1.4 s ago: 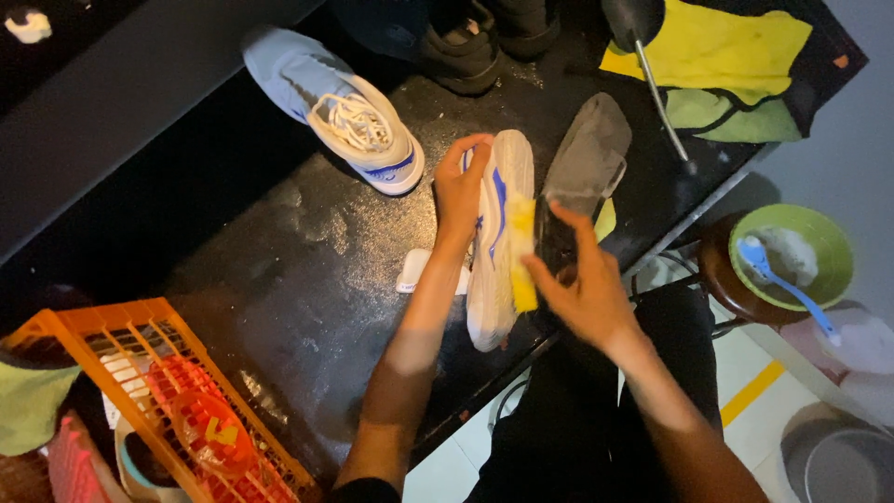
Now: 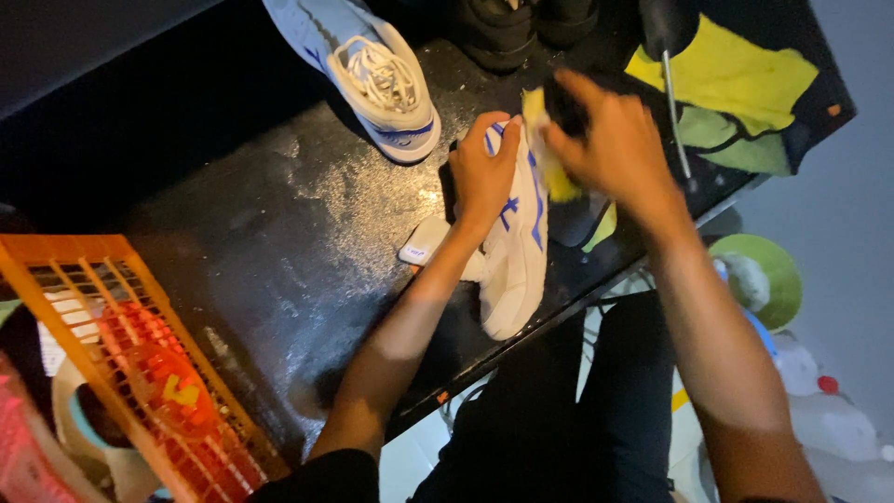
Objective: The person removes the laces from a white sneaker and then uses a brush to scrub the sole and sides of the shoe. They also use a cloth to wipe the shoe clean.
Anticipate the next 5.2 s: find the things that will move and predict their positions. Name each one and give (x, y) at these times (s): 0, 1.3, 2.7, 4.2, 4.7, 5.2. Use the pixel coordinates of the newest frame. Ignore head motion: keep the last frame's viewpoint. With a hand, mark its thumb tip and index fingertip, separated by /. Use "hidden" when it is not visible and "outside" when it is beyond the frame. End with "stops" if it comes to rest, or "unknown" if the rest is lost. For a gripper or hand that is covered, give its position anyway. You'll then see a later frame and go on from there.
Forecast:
scrub brush with yellow bristles: (553, 142) (527, 286) (538, 196) (663, 196) stops
right hand: (548, 129)/(562, 71) (539, 286)/(563, 245) (576, 187)/(586, 140) (686, 201)/(731, 190) (702, 217)/(731, 201) (587, 205)/(618, 209)

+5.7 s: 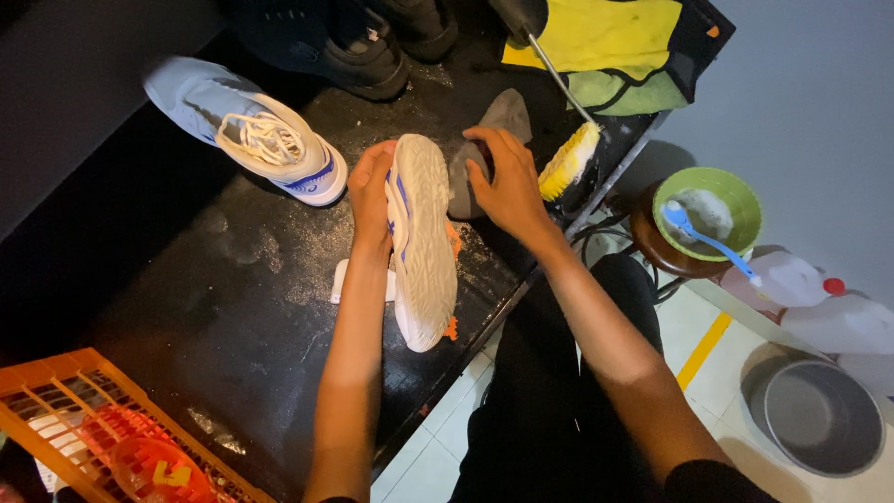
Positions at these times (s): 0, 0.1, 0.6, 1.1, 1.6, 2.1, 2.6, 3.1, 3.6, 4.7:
white sneaker with blue stripes, unlaced: (422, 243) (421, 245) (423, 241) (419, 242) (417, 254) (416, 256) (419, 253) (416, 263) (416, 205) (406, 216)
grey and yellow-green cloth: (490, 148) (486, 145) (461, 118) (462, 137) (408, 168) (406, 178) (403, 187) (410, 215) (413, 271) (423, 245)
right hand: (474, 163)/(469, 134) (470, 153)/(461, 129) (483, 99)/(447, 61) (452, 81)/(463, 86) (421, 181)/(395, 172) (391, 196)/(371, 176) (420, 223)/(411, 189) (420, 255)/(394, 231) (390, 328)/(383, 287) (419, 282)/(415, 234)

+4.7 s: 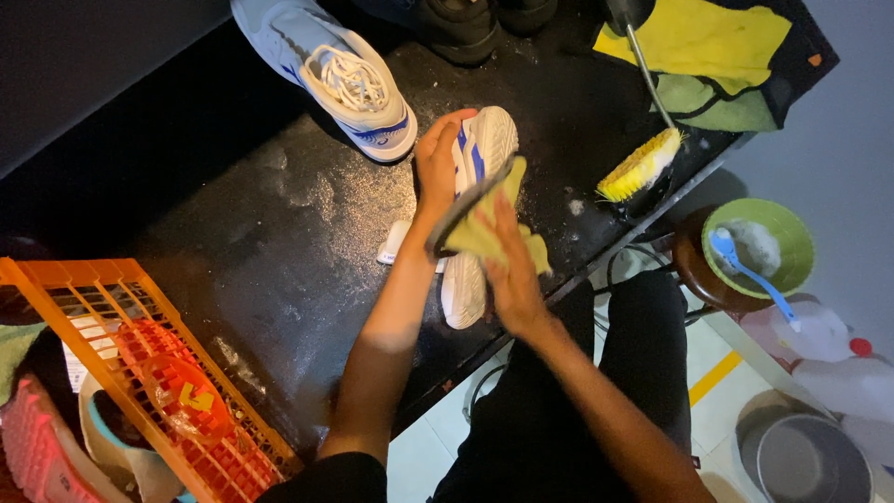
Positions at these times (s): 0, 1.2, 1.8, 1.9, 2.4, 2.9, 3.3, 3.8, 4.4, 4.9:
white sneaker with blue stripes, unlaced: (472, 189) (468, 219) (476, 204) (477, 206) (476, 206) (475, 220) (473, 219) (474, 206) (474, 217) (477, 218)
grey and yellow-green cloth: (489, 221) (490, 153) (505, 248) (503, 262) (488, 290) (478, 123) (512, 144) (495, 293) (547, 32) (546, 72)
right hand: (487, 257)/(487, 208) (500, 168)/(502, 126) (499, 262)/(501, 224) (488, 287)/(496, 251) (466, 326)/(465, 298) (491, 123)/(485, 93) (514, 156)/(510, 134) (486, 313)/(483, 292) (554, 13)/(557, 4) (691, 118)/(702, 111)

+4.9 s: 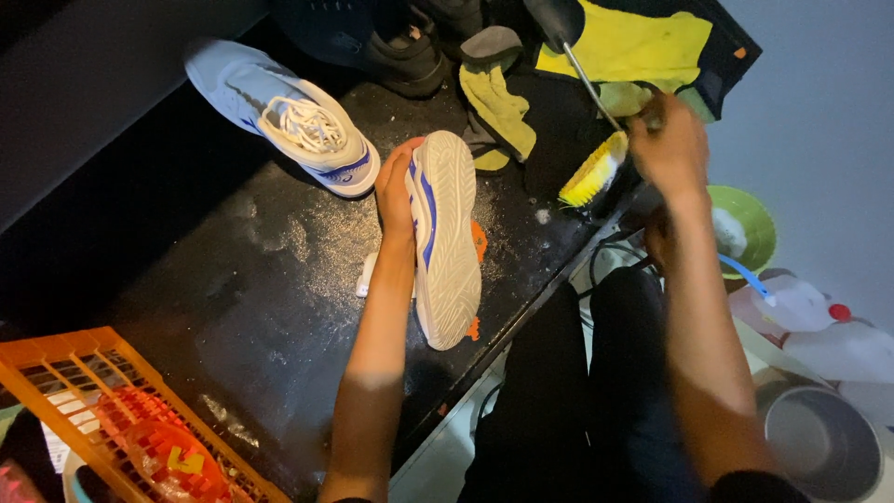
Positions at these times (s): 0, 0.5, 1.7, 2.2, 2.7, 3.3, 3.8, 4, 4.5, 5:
scrub brush with yellow bristles: (598, 175) (598, 175) (482, 254) (481, 281) (482, 191) (492, 174) (494, 192) (496, 194) (489, 208) (490, 268)
left hand: (411, 152)/(426, 143) (415, 152)/(431, 142) (424, 147)/(428, 139) (419, 146)/(423, 138) (423, 146)/(427, 137) (428, 146)/(433, 137) stops
right hand: (630, 123)/(639, 115) (626, 176)/(633, 172) (500, 215)/(490, 191) (498, 246)/(488, 220) (498, 151)/(485, 134) (509, 138)/(496, 123) (511, 164)/(502, 148) (510, 160)/(497, 146) (513, 174)/(502, 153) (502, 173)/(486, 151)

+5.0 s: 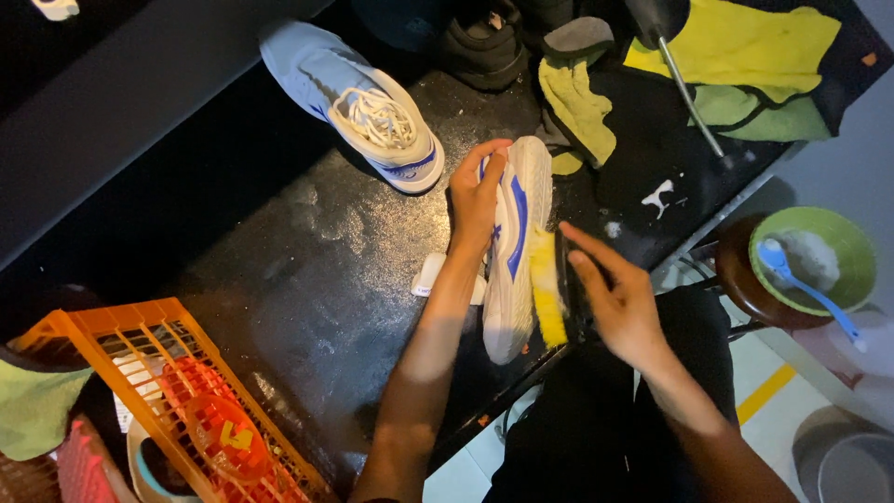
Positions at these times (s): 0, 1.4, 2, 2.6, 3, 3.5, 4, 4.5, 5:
scrub brush with yellow bristles: (555, 286) (546, 277) (531, 300) (537, 302) (530, 333) (529, 368) (542, 338) (555, 326) (558, 317)
right hand: (581, 185)/(565, 159) (576, 258)/(571, 221) (556, 287)/(555, 250) (567, 286)/(568, 250) (557, 318)/(560, 283) (560, 341)/(562, 308) (568, 318)/(566, 287) (583, 307)/(581, 277) (586, 295)/(582, 265)

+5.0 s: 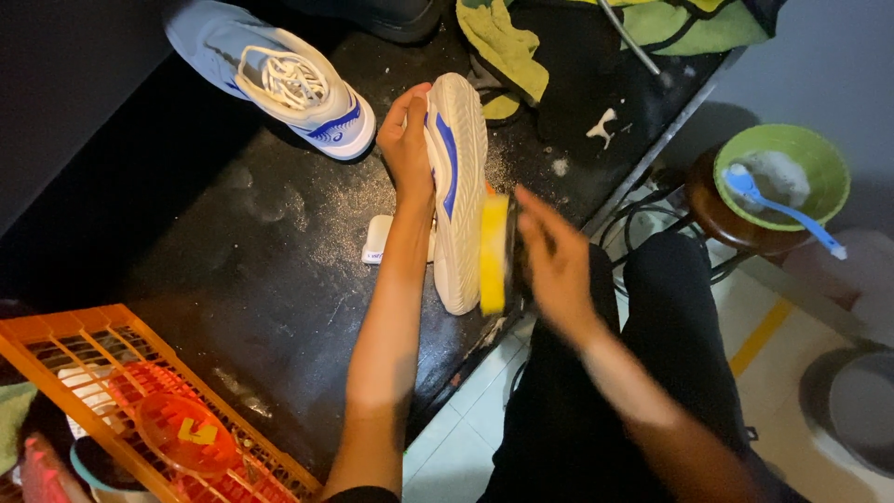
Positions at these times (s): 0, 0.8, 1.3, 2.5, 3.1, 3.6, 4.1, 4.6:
scrub brush with yellow bristles: (500, 254) (479, 281) (469, 322) (505, 217) (485, 282) (471, 302) (469, 307) (451, 308)
right hand: (523, 225)/(518, 197) (497, 263)/(489, 231) (487, 294)/(477, 262) (524, 184)/(515, 157) (508, 260)/(506, 229) (494, 299)/(496, 265) (490, 309)/(492, 281) (474, 312)/(477, 285)

